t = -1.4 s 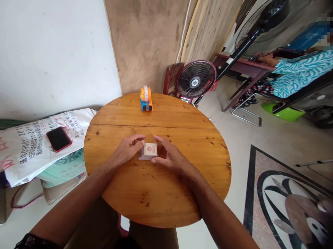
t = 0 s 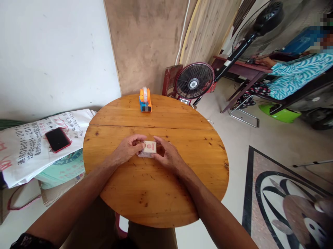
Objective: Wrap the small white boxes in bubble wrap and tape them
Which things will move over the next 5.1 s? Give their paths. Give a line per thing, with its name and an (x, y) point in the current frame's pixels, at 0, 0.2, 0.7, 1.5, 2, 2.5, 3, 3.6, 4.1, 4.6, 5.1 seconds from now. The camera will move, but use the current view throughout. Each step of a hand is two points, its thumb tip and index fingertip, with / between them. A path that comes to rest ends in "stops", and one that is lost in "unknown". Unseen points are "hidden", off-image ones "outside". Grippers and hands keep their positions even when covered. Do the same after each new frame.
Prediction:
small white box with red logo: (149, 148) (150, 148) (149, 148) (151, 153) (151, 155) (149, 168) (149, 165) (150, 165) (147, 161) stops
left hand: (146, 145)/(146, 139) (143, 143)/(143, 136) (143, 145)/(145, 138) (151, 158)/(151, 134) (153, 163)/(150, 131) (148, 144)/(149, 139) (145, 147)/(147, 137) (144, 145)/(148, 137) (140, 137)/(139, 134) (147, 142)/(141, 142) (148, 144)/(142, 142)
right hand: (153, 155)/(152, 136) (154, 153)/(154, 138) (152, 146)/(151, 146) (161, 139)/(161, 142) (160, 122)/(159, 127) (157, 117)/(157, 121) (161, 128)/(161, 130) (152, 139)/(152, 141) (166, 133)/(168, 138) (161, 135)/(155, 137) (159, 136)/(151, 137)

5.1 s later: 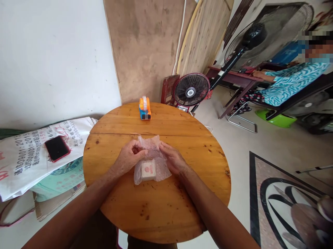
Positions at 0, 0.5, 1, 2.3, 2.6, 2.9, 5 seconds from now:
pink bubble wrap sheet: (151, 160) (150, 159) (148, 156) (148, 156) (148, 160) (146, 172) (142, 176)
left hand: (148, 152)/(142, 150) (138, 145)/(135, 145) (133, 141)/(130, 140) (131, 168)/(145, 152) (136, 186)/(143, 179) (144, 223)/(147, 220) (150, 184)/(147, 156)
right hand: (158, 145)/(151, 145) (163, 140)/(161, 144) (165, 141)/(165, 142) (166, 144)/(165, 139) (166, 144)/(165, 139) (165, 143)/(165, 139) (138, 153)/(132, 156)

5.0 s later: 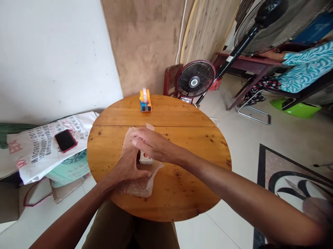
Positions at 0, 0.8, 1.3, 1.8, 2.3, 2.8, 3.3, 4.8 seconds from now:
small white box with red logo: (146, 158) (146, 158) (146, 158) (146, 158) (146, 158) (146, 158) (146, 158) (172, 141)
pink bubble wrap sheet: (140, 163) (147, 156) (147, 161) (148, 161) (147, 158) stops
left hand: (150, 171)/(147, 145) (148, 170)/(146, 138) (148, 169)/(148, 142) (148, 169)/(147, 138) (149, 170)/(147, 137) (149, 170)/(147, 137) (149, 170)/(147, 137) (150, 171)/(149, 146)
right hand: (135, 141)/(130, 144) (156, 171)/(155, 146) (249, 113)/(242, 107) (259, 102)/(238, 97) (163, 150)/(155, 142) (159, 145)/(156, 137) (159, 144)/(155, 140) (172, 145)/(172, 138)

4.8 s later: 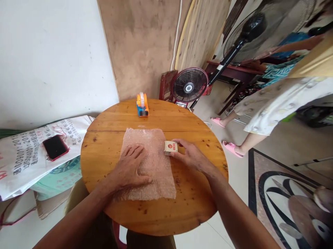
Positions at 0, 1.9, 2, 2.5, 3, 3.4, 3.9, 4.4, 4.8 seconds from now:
small white box with red logo: (171, 147) (182, 147) stops
pink bubble wrap sheet: (146, 165) (137, 162) (136, 161) (144, 168) (145, 166) (146, 168) (146, 168) (147, 167) (146, 164)
left hand: (148, 179)/(147, 152) (153, 158)/(153, 151) (149, 163)/(149, 152) (148, 172)/(146, 148) (144, 170)/(145, 152) stops
right hand: (171, 152)/(170, 144) (110, 167)/(119, 162) (123, 162)/(129, 154) (155, 174)/(153, 153) (154, 163)/(153, 153) (155, 164)/(153, 151) (155, 161)/(153, 153) (155, 159)/(154, 154) (154, 157)/(154, 151)

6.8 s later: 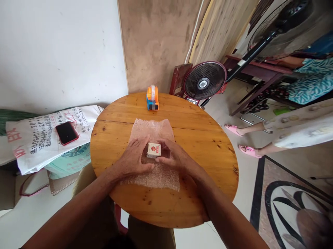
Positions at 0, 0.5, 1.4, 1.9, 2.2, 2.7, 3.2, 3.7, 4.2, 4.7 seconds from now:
pink bubble wrap sheet: (151, 156) (151, 156) (151, 156) (151, 156) (152, 155) (155, 143) (154, 140) (155, 142) stops
left hand: (153, 165)/(151, 135) (150, 162)/(150, 136) (152, 163)/(151, 137) (142, 186)/(148, 175) (144, 175)/(145, 177) (148, 151)/(148, 152) (150, 146)/(148, 148) (152, 145)/(150, 146) (151, 148)/(150, 147) (150, 147)/(151, 144)
right hand: (157, 159)/(155, 142) (159, 157)/(155, 146) (159, 158)/(154, 142) (158, 157)/(153, 145) (158, 157)/(153, 145) (156, 156)/(151, 146) (169, 155)/(161, 142) (165, 147)/(170, 149) (163, 150)/(169, 150) (167, 147)/(163, 142)

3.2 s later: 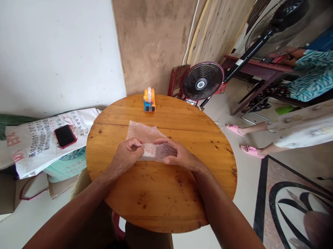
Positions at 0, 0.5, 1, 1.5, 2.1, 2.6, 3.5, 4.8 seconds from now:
left hand: (144, 148)/(142, 150) (147, 147)/(145, 149) (146, 150)/(145, 149) (145, 149)/(146, 146) (147, 148)/(146, 145) (136, 149)/(136, 147) (135, 150)/(130, 153) (140, 151)/(141, 148)
right hand: (162, 157)/(156, 144) (159, 149)/(165, 151) (158, 152)/(164, 152) (162, 150)/(158, 144) (148, 161)/(148, 152) (148, 160)/(148, 156) (147, 160)/(146, 152) (149, 159)/(142, 150)

